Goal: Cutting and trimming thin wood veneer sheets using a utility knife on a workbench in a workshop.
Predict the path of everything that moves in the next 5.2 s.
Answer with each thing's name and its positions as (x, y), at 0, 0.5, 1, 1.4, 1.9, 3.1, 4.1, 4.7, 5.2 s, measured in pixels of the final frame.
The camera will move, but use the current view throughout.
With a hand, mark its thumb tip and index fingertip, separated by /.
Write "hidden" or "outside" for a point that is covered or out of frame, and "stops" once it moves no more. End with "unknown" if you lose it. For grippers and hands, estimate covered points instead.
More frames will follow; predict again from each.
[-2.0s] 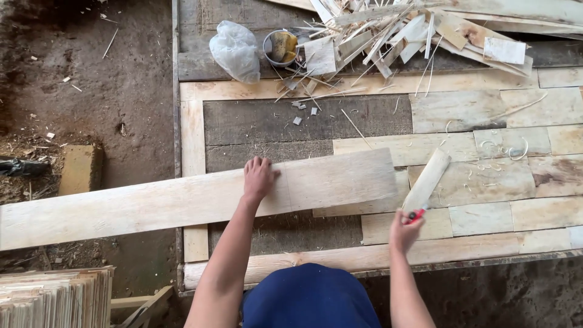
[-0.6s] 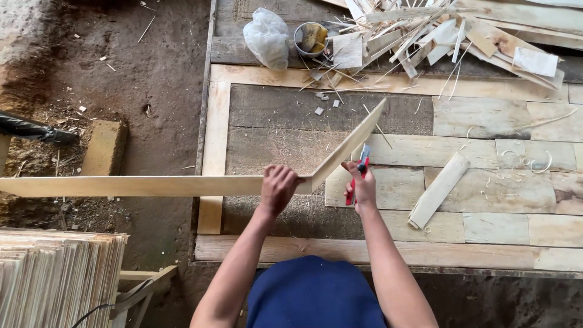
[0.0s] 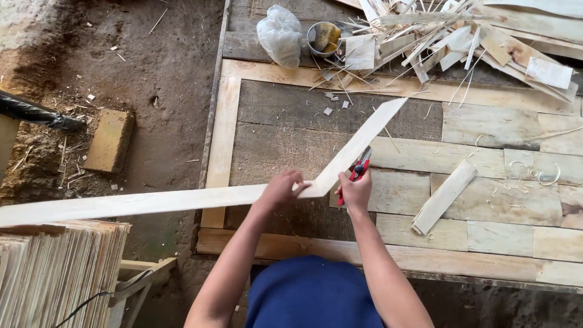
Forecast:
long wood veneer sheet: (196, 199) (215, 195) (228, 184) (227, 172) (196, 167) (187, 171) (186, 174) (189, 176) (203, 173)
red utility knife: (356, 174) (367, 181) (378, 189) (368, 204) (340, 208) (307, 153) (306, 154) (306, 162) (305, 161)
left hand: (310, 186)/(303, 187) (275, 180)/(268, 174) (283, 168)/(284, 159) (283, 156)/(289, 148) (264, 153)/(267, 149) (258, 148)/(260, 148) (257, 152)/(260, 148) (255, 157)/(256, 154) (276, 172)/(280, 152)
right hand: (342, 175)/(353, 169) (354, 181)/(365, 172) (366, 179)/(369, 186) (363, 185)/(367, 195) (333, 189)/(337, 199) (300, 159)/(307, 164) (300, 159)/(306, 163) (300, 170)/(306, 173) (300, 168)/(307, 170)

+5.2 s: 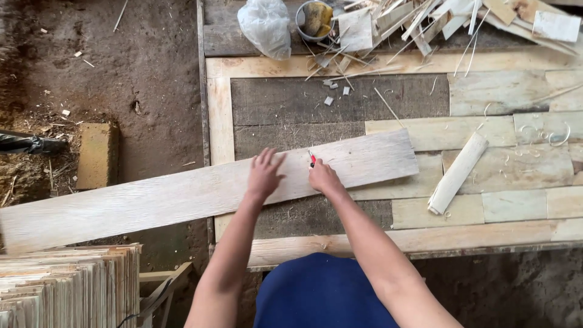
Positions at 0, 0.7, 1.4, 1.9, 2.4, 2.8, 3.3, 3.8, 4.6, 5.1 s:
long wood veneer sheet: (210, 190) (198, 191) (201, 190) (207, 188) (209, 186) (219, 188) (250, 183) (204, 194) (163, 198) (163, 199)
short rectangular veneer piece: hidden hidden hidden hidden hidden hidden hidden (384, 151) (388, 180) (391, 175)
red utility knife: (313, 161) (311, 162) (313, 176) (316, 194) (322, 211) (356, 214) (338, 209) (340, 201) (371, 219) (347, 207)
left hand: (285, 177)/(286, 155) (296, 187)/(297, 159) (296, 186)/(297, 159) (296, 186)/(298, 159) (298, 186)/(296, 156) (299, 186)/(290, 147) (300, 178)/(290, 145) (299, 174)/(286, 141) (294, 181)/(286, 152) (293, 180)/(283, 155)
right hand: (309, 170)/(316, 170) (306, 172)/(313, 172) (310, 185)/(316, 184) (310, 204)/(319, 203) (313, 216)/(320, 220) (350, 203)/(353, 203) (350, 182)/(348, 191) (351, 174)/(352, 180) (378, 193)/(375, 206) (332, 198)/(335, 198)

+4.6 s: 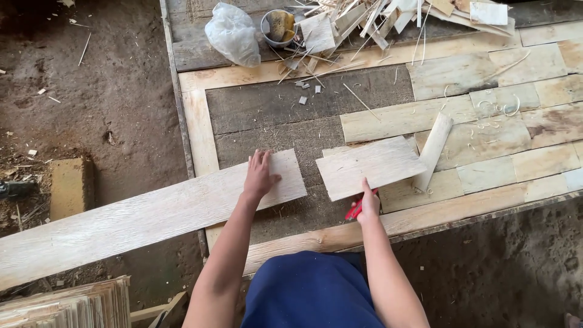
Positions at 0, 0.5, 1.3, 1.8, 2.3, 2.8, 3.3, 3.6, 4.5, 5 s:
long wood veneer sheet: (150, 217) (150, 217) (185, 206) (196, 203) (297, 158) (426, 82) (447, 79) stops
short rectangular veneer piece: (371, 168) (372, 163) (372, 163) (372, 163) (367, 163) (361, 163) (361, 168) (362, 168) (366, 168) (355, 120)
red utility knife: (361, 205) (336, 196) (331, 194) (370, 195) (399, 185) (495, 129) (487, 142) (457, 140) (467, 137) (445, 150)
narrow pale veneer strip: (433, 151) (433, 151) (433, 151) (433, 151) (433, 151) (433, 151) (433, 151) (433, 151) (462, 145) (472, 141)
left hand: (281, 179)/(270, 152) (281, 178)/(268, 155) (233, 165)/(228, 167) (281, 151)/(268, 160) (411, 106)/(394, 114) (396, 157)/(396, 138) (386, 188)/(368, 150) (392, 188)/(382, 144) (394, 188)/(388, 144) (418, 149)/(372, 105)
right hand: (364, 178)/(363, 192) (320, 190)/(324, 190) (314, 185)/(320, 188) (368, 179)/(366, 187) (397, 160)/(391, 164) (509, 106)/(502, 113) (483, 126)/(481, 133) (438, 144)/(453, 146) (450, 147)/(468, 145) (435, 137)/(426, 147)

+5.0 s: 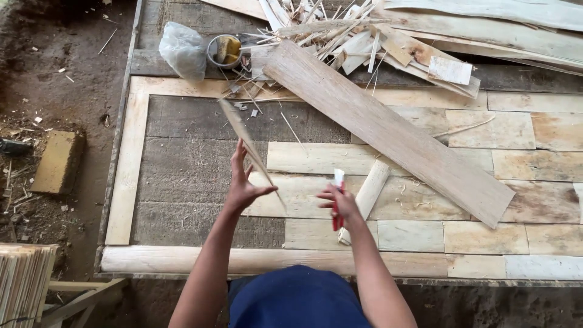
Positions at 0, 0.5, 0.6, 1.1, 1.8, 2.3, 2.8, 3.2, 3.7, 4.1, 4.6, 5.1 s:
short rectangular veneer piece: (251, 150) (205, 171) (196, 185) (198, 186) (198, 186) (198, 186) (198, 186) (198, 185) (171, 165) (167, 167) (157, 184) (172, 179)
red utility knife: (338, 200) (367, 210) (370, 215) (365, 211) (350, 212) (350, 212) (351, 212) (337, 221) (244, 212) (217, 212) (211, 212) (204, 211)
narrow pale veneer strip: (366, 198) (364, 204) (365, 205) (376, 202) stops
left hand: (280, 192)/(240, 139) (229, 190)/(185, 162) (222, 198)/(181, 174) (237, 194)/(221, 178) (249, 214)/(239, 200) (249, 215)/(241, 202) (221, 209)/(201, 191) (212, 217)/(184, 188) (150, 198)/(147, 177) (150, 198)/(147, 180) (125, 188)/(130, 186) (149, 172)/(144, 165)
right hand: (327, 184)/(324, 193) (344, 213)/(364, 212) (348, 220)/(372, 220) (356, 210)/(357, 216) (339, 219)/(339, 218) (338, 219)/(338, 218) (341, 218)/(342, 216) (324, 221)/(328, 220) (221, 206)/(230, 204) (195, 213)/(204, 207) (203, 194)/(201, 200) (184, 211)/(195, 206)

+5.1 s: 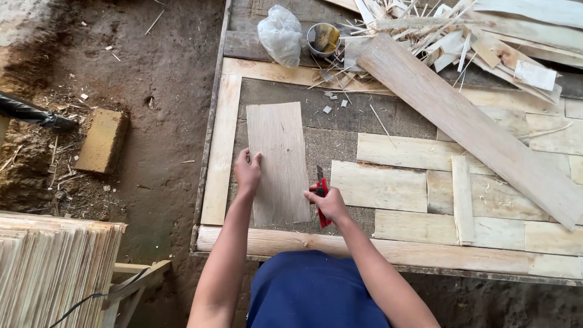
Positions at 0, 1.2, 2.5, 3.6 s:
red utility knife: (322, 196) (299, 168) (300, 174) (305, 193)
left hand: (258, 155)/(251, 148) (292, 181)/(288, 159) stops
right hand: (305, 195)/(309, 191) (294, 175)/(303, 177) (295, 181)/(304, 182) (300, 198)/(309, 198)

